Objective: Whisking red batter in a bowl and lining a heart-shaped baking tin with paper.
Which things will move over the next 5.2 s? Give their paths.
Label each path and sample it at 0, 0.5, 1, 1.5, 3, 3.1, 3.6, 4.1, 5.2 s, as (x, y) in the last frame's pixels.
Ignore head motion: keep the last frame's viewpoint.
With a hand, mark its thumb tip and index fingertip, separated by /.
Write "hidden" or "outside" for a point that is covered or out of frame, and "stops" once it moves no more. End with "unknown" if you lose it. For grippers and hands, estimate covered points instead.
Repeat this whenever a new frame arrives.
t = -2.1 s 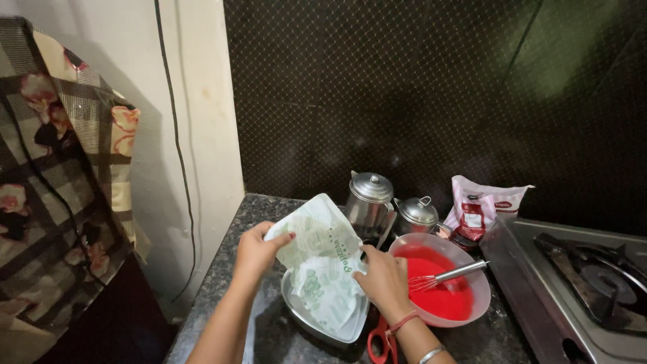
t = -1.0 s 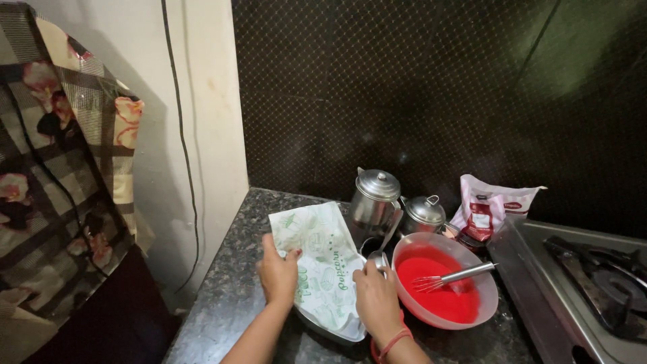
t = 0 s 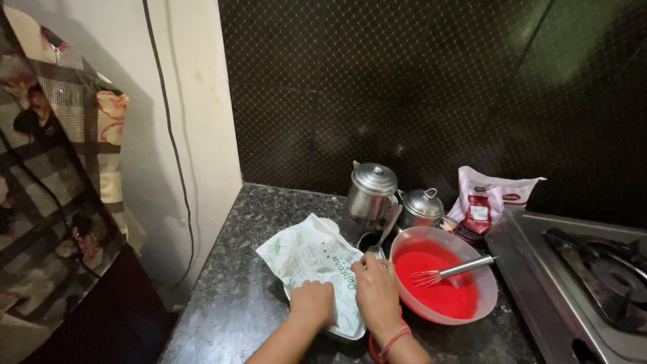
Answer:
white baking paper with green print: (315, 269) (315, 270) (313, 272) (311, 271) (311, 271) (310, 275) (303, 274) (306, 291) (310, 290)
left hand: (329, 320)/(324, 297) (332, 319)/(316, 294) (334, 328)/(308, 294) (323, 314)/(307, 293) (283, 264)/(268, 249) (280, 264)/(268, 250) (308, 280)/(311, 265) (304, 294)/(303, 290) (309, 304)/(307, 297)
right hand: (361, 278)/(355, 272) (347, 318)/(353, 297) (346, 323)/(349, 290) (334, 308)/(330, 279) (314, 328)/(323, 281) (309, 331)/(315, 283) (324, 330)/(325, 290) (354, 340)/(318, 285) (351, 346)/(327, 286)

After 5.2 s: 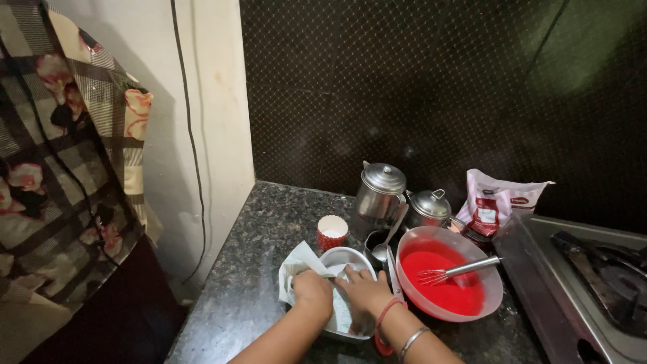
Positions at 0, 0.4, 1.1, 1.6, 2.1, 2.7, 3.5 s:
white baking paper with green print: (319, 283) (322, 283) (324, 289) (318, 284) (308, 265) (309, 277) (306, 265)
left hand: (319, 297)/(316, 290) (316, 289)/(313, 284) (306, 273)/(308, 268) (290, 287)/(277, 280) (277, 258)/(278, 245) (290, 283)/(276, 271) (284, 277)/(271, 263)
right hand: (358, 339)/(336, 280) (353, 338)/(337, 277) (351, 338)/(339, 282) (344, 272)/(342, 262) (341, 267)/(346, 238) (362, 279)/(363, 266) (391, 322)/(394, 296)

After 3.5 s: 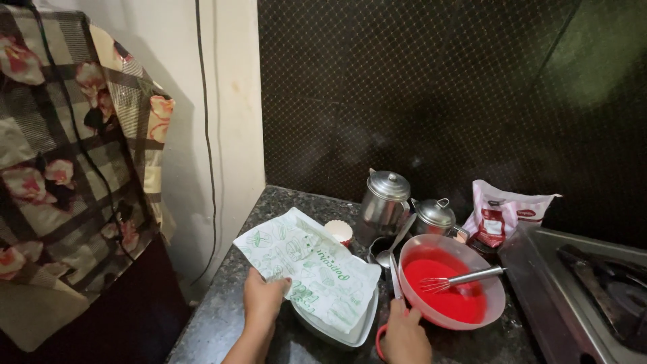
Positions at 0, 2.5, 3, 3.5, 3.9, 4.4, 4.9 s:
white baking paper with green print: (308, 269) (315, 240) (315, 239) (330, 247) (334, 251) (326, 245) (335, 250)
red-handled scissors: (397, 301) hidden hidden (338, 300) (342, 294) stops
left hand: (286, 280)/(275, 266) (303, 265)/(294, 254) (308, 266)/(306, 259) (319, 273)/(319, 266) (329, 281)/(323, 268) (311, 276)/(302, 265) (307, 280)/(292, 264)

